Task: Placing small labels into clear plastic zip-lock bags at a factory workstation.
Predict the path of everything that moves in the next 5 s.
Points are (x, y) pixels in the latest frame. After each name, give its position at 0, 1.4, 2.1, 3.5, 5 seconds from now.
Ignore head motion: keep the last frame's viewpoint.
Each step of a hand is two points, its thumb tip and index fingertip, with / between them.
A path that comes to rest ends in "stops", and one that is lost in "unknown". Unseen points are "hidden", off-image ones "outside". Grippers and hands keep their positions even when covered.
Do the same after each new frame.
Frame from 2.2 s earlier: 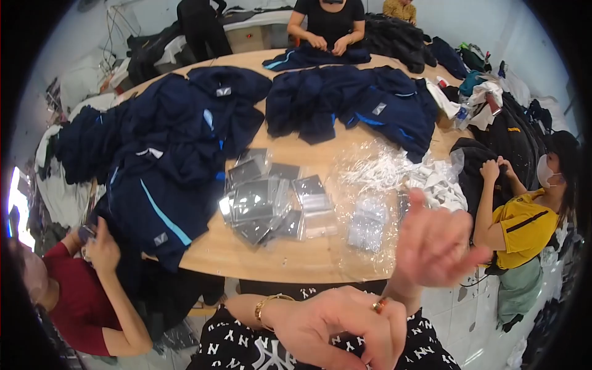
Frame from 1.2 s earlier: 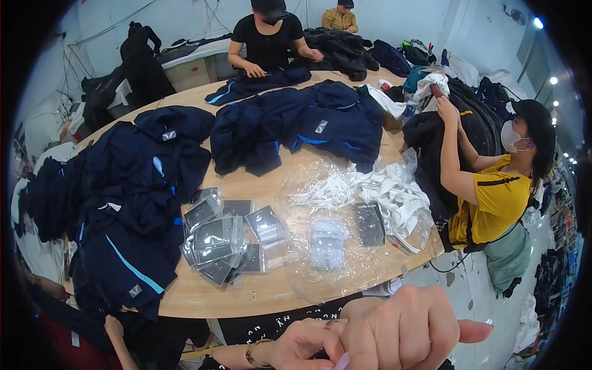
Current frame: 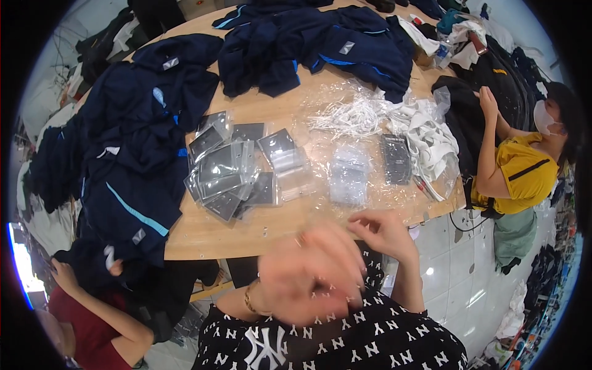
small clear zip-lock bag: (292, 175) (290, 171) (313, 166) (309, 193) (354, 135)
large crinkled clear plastic wrapper: (363, 162) (379, 118) stops
left hand: (354, 307)/(348, 292) (324, 171)/(306, 147) (302, 160)/(309, 153) (315, 188)/(311, 195) (344, 160)/(344, 171)
right hand: (352, 227)/(354, 224) (410, 190)/(418, 179) (372, 162)/(379, 154) (325, 187)/(326, 184) (372, 161)/(368, 152)

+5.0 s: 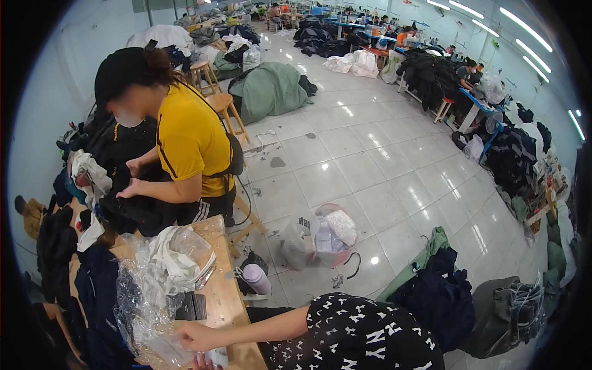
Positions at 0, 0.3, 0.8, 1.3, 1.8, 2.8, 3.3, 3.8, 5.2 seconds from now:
small clear zip-lock bag: (172, 350) outside outside outside outside outside outside outside outside
black card label: hidden hidden hidden (191, 303) (197, 360) outside outside outside outside
left hand: (189, 367)/(200, 361) outside outside outside outside outside outside outside outside
right hand: (185, 345)/(180, 345) (208, 369)/(206, 369) (215, 351)/(196, 341) (202, 314)/(185, 307) (189, 344)/(184, 346) outside outside outside (167, 352)/(173, 362)

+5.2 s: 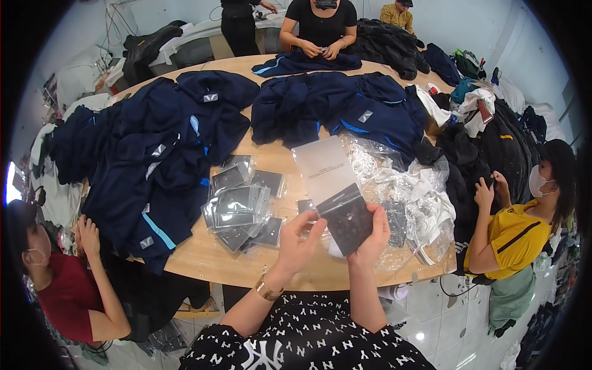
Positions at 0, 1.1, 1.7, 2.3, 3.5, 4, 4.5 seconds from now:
small clear zip-lock bag: (327, 173) (307, 188) (312, 185) (316, 188) (348, 185) (351, 195) (340, 190)
black card label: (349, 220) (340, 229) (333, 225) (332, 218) (340, 218) (351, 204) (340, 192)
left hand: (324, 223)/(326, 217) (318, 215)/(323, 202) (318, 210)/(327, 204) (307, 204)/(329, 208) (335, 233)/(329, 220) (340, 243)/(335, 240) (331, 236)/(334, 230)
right hand: (382, 209)/(367, 209) (357, 230)/(362, 206) (363, 247)/(369, 201) (335, 247)/(352, 211) (327, 251)/(349, 204) (337, 239)/(360, 210) (344, 224)/(356, 204)

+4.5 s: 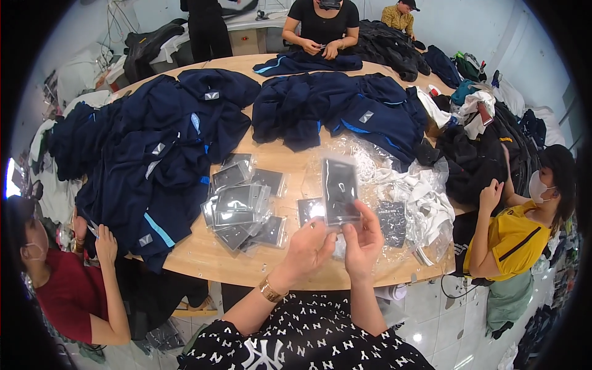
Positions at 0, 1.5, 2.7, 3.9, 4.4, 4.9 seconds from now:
small clear zip-lock bag: (340, 191) (300, 206) (220, 189) stops
black card label: (340, 192) (300, 206) (220, 189) stops
small clear zip-lock bag: hidden hidden (348, 231) (320, 199) (301, 194) (291, 210)
black card label: hidden hidden (376, 227) (338, 203) (321, 219) (315, 218)
left hand: (331, 236)/(335, 230) (303, 237)/(302, 244) (339, 238)/(329, 234) (320, 222)/(309, 239) (297, 209)/(307, 211) (319, 222)/(309, 226)
right hand: (344, 224)/(357, 204) (317, 229)/(313, 232) (379, 241)/(384, 231) (337, 215)/(338, 215) (329, 219)/(328, 215) (317, 229)/(317, 227)

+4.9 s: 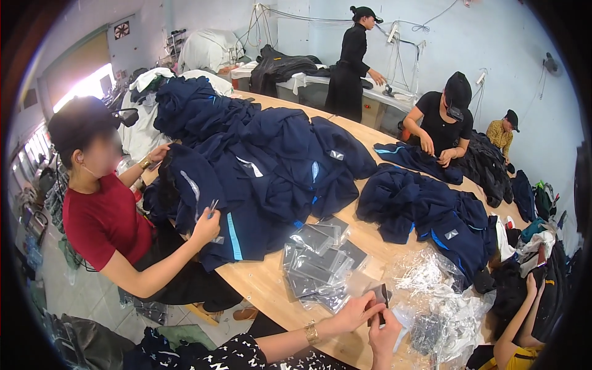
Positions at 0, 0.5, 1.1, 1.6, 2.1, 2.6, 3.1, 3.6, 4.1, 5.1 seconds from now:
small clear zip-lock bag: (364, 289) (361, 298) (364, 300) (361, 305) (357, 304) (361, 297) (367, 296) (371, 282) (360, 273) (360, 270)
black card label: (380, 303) (377, 306) (376, 307) (368, 308) (372, 307) (380, 303) (383, 302) (383, 302) (391, 306) (379, 316)
left hand: (382, 308)/(371, 307) (379, 305)/(374, 308) (381, 307)/(371, 312) (366, 305)/(360, 307) (365, 311)/(359, 310) (360, 307)/(361, 301) (366, 310)/(365, 296) (365, 290)/(370, 286) (348, 269)/(354, 266) (367, 270)/(373, 270)
right hand: (377, 313)/(377, 311) (380, 313)/(381, 308) (378, 315)/(376, 313) (370, 312)/(369, 311) (368, 312)/(371, 312) (373, 310)/(375, 313) (378, 310)/(380, 310) (386, 304)/(387, 307) (391, 309)/(394, 308) (388, 315)/(393, 303)

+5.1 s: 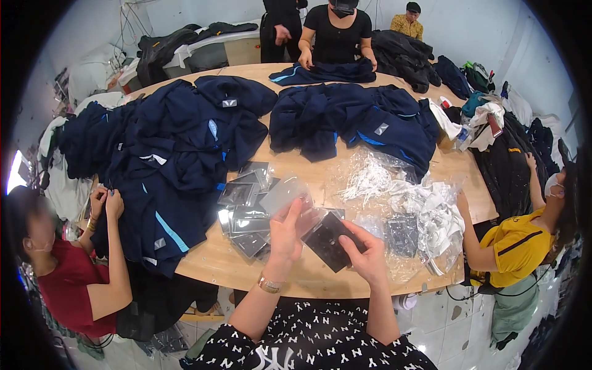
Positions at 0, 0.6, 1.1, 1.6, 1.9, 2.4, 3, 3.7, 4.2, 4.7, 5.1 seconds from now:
small clear zip-lock bag: (290, 203) (298, 190) (301, 181) (304, 177) (314, 171) (314, 185) (344, 170) (343, 176) (346, 178) (335, 182) (334, 184)
black card label: (334, 242) (339, 235) (344, 225) (344, 219) (352, 212) (356, 226) (367, 223) (363, 227) (363, 227) (349, 234) (346, 229)
left hand: (297, 201)/(305, 197) (312, 190)/(312, 186) (314, 182)/(315, 178) (324, 183)/(321, 176) (328, 183)/(330, 177) (322, 192)/(339, 194) (336, 216)/(337, 225) (331, 222)/(337, 228) (346, 229)/(343, 217) (350, 229)/(356, 212) (349, 232)/(354, 215)
right hand: (343, 238)/(343, 223) (348, 230)/(347, 216) (352, 221)/(348, 206) (353, 215)/(349, 198) (366, 201)/(368, 187) (370, 224)/(359, 189) (381, 220)/(381, 191) (396, 223)/(372, 209) (409, 229)/(378, 229) (392, 234)/(363, 232) (381, 229)/(367, 226)

